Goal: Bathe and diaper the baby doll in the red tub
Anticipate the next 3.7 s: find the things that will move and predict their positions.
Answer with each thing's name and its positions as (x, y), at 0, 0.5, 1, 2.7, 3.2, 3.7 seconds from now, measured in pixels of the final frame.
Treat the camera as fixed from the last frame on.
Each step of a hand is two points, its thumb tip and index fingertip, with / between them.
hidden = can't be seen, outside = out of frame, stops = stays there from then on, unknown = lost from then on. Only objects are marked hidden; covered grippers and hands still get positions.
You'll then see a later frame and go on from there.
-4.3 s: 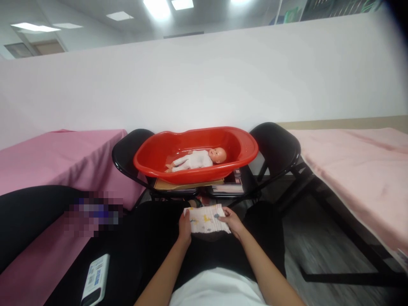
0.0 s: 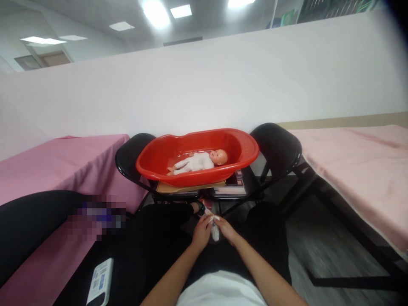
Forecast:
left hand: (212, 221)/(215, 216) (213, 231)/(216, 216) (209, 232)/(218, 221) unknown
right hand: (213, 218)/(209, 218) (212, 219)/(207, 215) (214, 218)/(210, 216) (218, 212)/(217, 221) (218, 211)/(216, 219) (218, 211)/(217, 217)

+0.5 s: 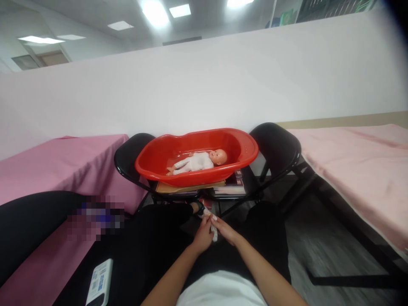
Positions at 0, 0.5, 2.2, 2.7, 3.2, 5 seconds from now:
right hand: (212, 219)/(207, 215) (214, 218)/(210, 216) (218, 212)/(217, 221) (217, 211)/(216, 219) (217, 211)/(217, 217) (220, 210)/(216, 211)

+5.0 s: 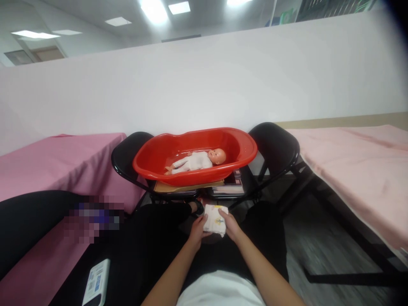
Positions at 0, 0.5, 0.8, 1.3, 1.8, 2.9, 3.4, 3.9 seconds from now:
white patterned washcloth: (215, 219) (212, 226) (211, 227) (212, 228) (212, 229) (211, 227) (207, 225) (214, 212)
right hand: (218, 210)/(215, 210) (216, 211)/(214, 218) (215, 211)/(213, 219) (212, 218)/(212, 214) (214, 215)/(213, 216) (213, 216)/(214, 216) (209, 227)/(207, 224) (216, 221)/(214, 212)

